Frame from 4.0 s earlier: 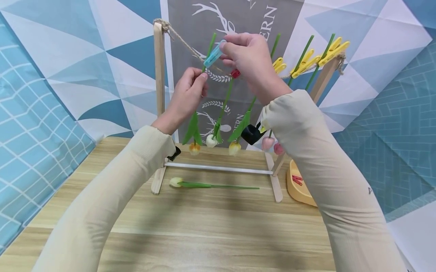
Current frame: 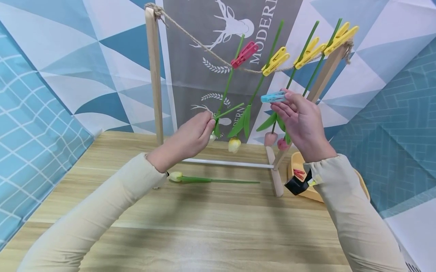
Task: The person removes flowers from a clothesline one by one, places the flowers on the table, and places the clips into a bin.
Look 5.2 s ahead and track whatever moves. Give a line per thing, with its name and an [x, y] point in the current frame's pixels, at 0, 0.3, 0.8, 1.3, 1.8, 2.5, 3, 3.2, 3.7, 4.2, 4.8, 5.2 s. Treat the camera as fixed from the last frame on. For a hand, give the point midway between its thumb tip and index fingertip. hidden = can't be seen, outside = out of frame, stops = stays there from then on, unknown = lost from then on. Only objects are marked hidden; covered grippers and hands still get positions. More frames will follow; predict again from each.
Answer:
light blue clothespin: [273, 97] [276, 105] [278, 111] [283, 116] [290, 123] [298, 130] [303, 137] [305, 139] [309, 146] [313, 155] [314, 163] [313, 167]
yellow-orange artificial tulip: [198, 128] [198, 134] [185, 151] [187, 157] [191, 163] [195, 169] [199, 173] [199, 175] [201, 180] [204, 183] stops
left hand: [209, 126] [211, 134] [213, 147] [217, 156] [222, 165] [224, 171] [226, 175] [226, 177] [228, 183] [230, 187] [231, 190] [232, 192]
right hand: [280, 90] [283, 97] [286, 105] [289, 110] [296, 116] [305, 124] [311, 132] [313, 134] [318, 141] [323, 150] [322, 160] [321, 165]

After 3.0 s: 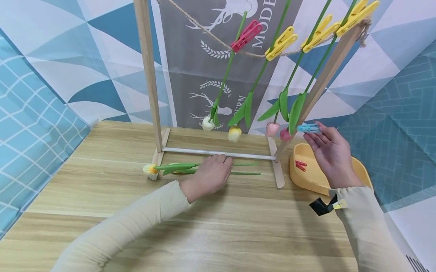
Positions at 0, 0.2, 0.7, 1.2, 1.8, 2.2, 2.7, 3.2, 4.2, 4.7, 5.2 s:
light blue clothespin: [308, 128] [310, 131] [314, 138] [318, 147] [318, 156] [316, 160] [313, 163] [306, 165] [301, 167] stops
yellow-orange artificial tulip: [197, 165] [198, 167] [200, 172] [203, 175] [204, 175] [205, 177] [206, 178] stops
left hand: [226, 167] [226, 169] [227, 175] [230, 179] [231, 182] [231, 184] [233, 185] [233, 186] [230, 186] stops
right hand: [316, 123] [318, 125] [323, 133] [328, 142] [327, 152] [325, 157] [321, 161] [312, 162] [300, 166] [302, 173] [302, 177]

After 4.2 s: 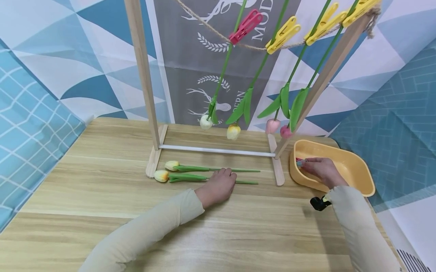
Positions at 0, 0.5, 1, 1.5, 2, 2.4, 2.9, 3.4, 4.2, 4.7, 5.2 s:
yellow-orange artificial tulip: [203, 178] [203, 179] [202, 179] [199, 189] stops
left hand: [229, 184] [228, 183] [227, 184] [226, 185] [220, 183] [212, 177] [202, 164] [192, 147] [196, 112] [202, 95] [209, 84]
right hand: [301, 163] [303, 170] [302, 174] [304, 171] [301, 158] [288, 155] [275, 153] [262, 147] [245, 116] [239, 91] [236, 78]

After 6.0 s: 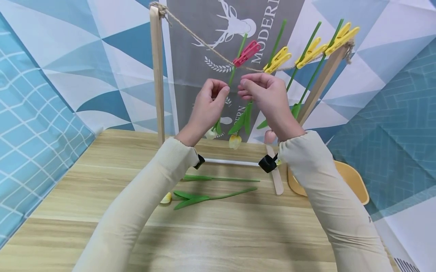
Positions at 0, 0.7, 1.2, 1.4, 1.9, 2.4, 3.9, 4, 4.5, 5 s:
large red clothespin: [247, 54] [247, 54] [246, 55] [246, 56] [245, 58] [246, 59] [260, 77] [262, 83] [274, 102] [285, 115]
white artificial tulip: [228, 91] [228, 91] [227, 91] [227, 91] [226, 91] [223, 91] [207, 108] [207, 109] [205, 128] [201, 142]
left hand: [223, 87] [229, 83] [229, 82] [230, 83] [228, 85] [227, 85] [212, 106] [212, 109] [218, 127] [220, 144]
right hand: [238, 78] [250, 59] [255, 50] [255, 47] [252, 44] [251, 47] [267, 69] [270, 75] [281, 97] [292, 109]

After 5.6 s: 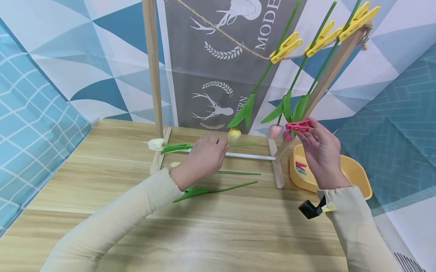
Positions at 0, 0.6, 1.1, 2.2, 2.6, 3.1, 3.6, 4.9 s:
large red clothespin: [298, 126] [311, 139] [319, 148] [326, 159] [326, 161] [323, 163] [319, 162] [318, 166]
white artificial tulip: [198, 147] [200, 156] [201, 164] [202, 170] [203, 171] [204, 174] [203, 175] [202, 184]
left hand: [220, 148] [220, 161] [220, 168] [218, 173] [219, 175] [220, 178] [219, 180] [216, 183]
right hand: [307, 119] [320, 133] [329, 143] [334, 156] [331, 158] [328, 161] [324, 161] [322, 165]

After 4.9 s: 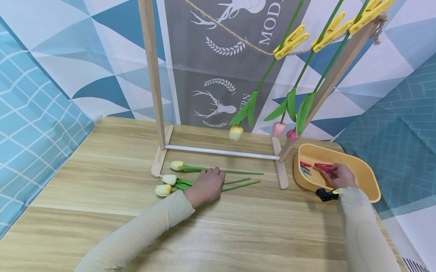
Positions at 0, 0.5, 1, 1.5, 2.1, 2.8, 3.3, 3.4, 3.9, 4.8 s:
left hand: [217, 183] [217, 183] [217, 183] [215, 183] [213, 182] [207, 165] [207, 153] [208, 150] [209, 138] [231, 101]
right hand: [328, 166] [331, 167] [330, 167] [330, 165] [330, 163] [317, 147] [308, 136] [306, 135] [297, 127] [294, 81]

